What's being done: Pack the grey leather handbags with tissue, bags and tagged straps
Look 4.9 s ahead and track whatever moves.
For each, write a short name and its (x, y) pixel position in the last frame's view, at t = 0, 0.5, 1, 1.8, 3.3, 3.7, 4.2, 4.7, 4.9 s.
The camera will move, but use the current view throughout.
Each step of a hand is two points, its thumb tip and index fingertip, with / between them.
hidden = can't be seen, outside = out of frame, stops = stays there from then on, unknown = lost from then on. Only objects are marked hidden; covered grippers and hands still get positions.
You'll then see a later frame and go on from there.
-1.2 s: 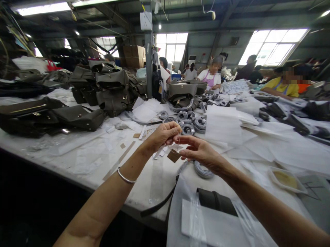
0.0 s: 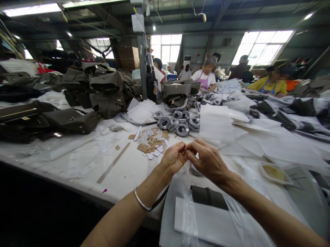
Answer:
brown cardboard hang tag with string: (179, 164) (187, 164) (189, 169) (203, 166) hidden (190, 174) (203, 157) (196, 163) (193, 165)
left hand: (187, 141)/(183, 144) (187, 144)/(185, 144) (185, 141)/(182, 139) (204, 162)/(199, 160) (220, 179)/(218, 176) (201, 163)/(198, 171) (174, 157)/(174, 160) (177, 167)/(180, 166) (178, 166)/(180, 167)
right hand: (188, 151)/(187, 154) (194, 150)/(192, 152) (190, 160)/(190, 158) (204, 155)/(205, 159) (212, 153)/(213, 159) (210, 168)/(216, 176) (200, 144)/(202, 151) (180, 171)/(181, 175) (179, 169)/(178, 169)

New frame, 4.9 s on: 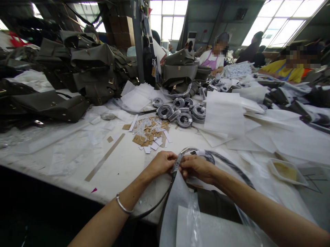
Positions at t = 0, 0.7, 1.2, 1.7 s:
brown cardboard hang tag with string: (200, 168) (189, 172) (182, 168) (175, 164)
left hand: (179, 164)/(180, 164) (174, 157)/(171, 162) (176, 159)/(176, 156) (168, 147)/(174, 152)
right hand: (180, 168)/(179, 168) (188, 171)/(183, 165) (182, 159)/(177, 160) (173, 163)/(180, 168)

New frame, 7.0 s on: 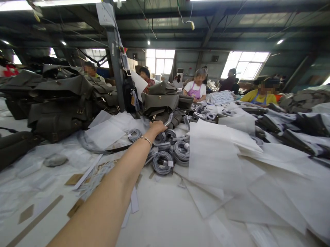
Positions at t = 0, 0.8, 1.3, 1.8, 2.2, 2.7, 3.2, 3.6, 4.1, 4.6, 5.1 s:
grey leather handbag with gold clasp: (160, 106) (102, 143) hidden hidden hidden hidden hidden hidden hidden hidden hidden
left hand: (165, 126)/(162, 123) outside unknown

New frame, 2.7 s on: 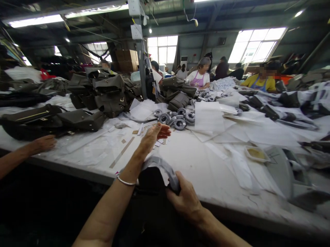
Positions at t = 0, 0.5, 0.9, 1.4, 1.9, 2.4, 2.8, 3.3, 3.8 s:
grey leather handbag with gold clasp: (157, 209) (197, 174) (190, 169) (192, 171) (192, 172) (192, 173) (192, 173) (190, 173) (189, 172)
left hand: (161, 123)/(169, 129) (187, 167)/(188, 155) (187, 189)/(187, 163) (178, 181)/(186, 173) (184, 192)/(194, 178) (192, 197)/(199, 181) (192, 195)/(199, 180) (192, 193)/(199, 180) (177, 193)/(175, 166)
right hand: (170, 188)/(172, 183) (219, 153)/(221, 142) (211, 192)/(198, 159) (216, 194)/(196, 174) (216, 193)/(202, 179) (192, 171)/(190, 176) (190, 174)/(189, 177) (195, 179)/(188, 167) (192, 185)/(184, 171)

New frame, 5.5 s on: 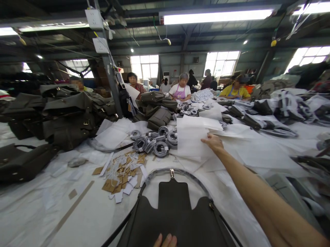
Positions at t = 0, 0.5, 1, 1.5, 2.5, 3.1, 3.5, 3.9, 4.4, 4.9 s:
white tissue sheet: (195, 137) (188, 139) outside outside (179, 245) outside (179, 242) (177, 241) (179, 245) (182, 242)
right hand: (201, 139)/(206, 138) (202, 184)/(205, 186) outside outside outside outside outside outside outside (184, 222)/(180, 224)

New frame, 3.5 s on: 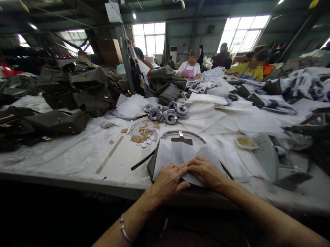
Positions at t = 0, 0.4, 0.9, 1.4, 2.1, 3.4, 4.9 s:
white tissue sheet: (186, 160) (184, 160) (185, 161) (186, 163) (186, 167) stops
left hand: (189, 187)/(190, 169) (191, 190)/(189, 173) (182, 164)/(185, 164) (179, 161)/(183, 157) (181, 153)/(177, 153) (175, 150)/(174, 151) (186, 185)/(190, 174)
right hand: (190, 171)/(186, 172) (189, 164)/(184, 165) (183, 168)/(181, 168) (189, 154)/(186, 156) (187, 149)/(188, 154) (193, 141)/(189, 147) (184, 158)/(187, 155)

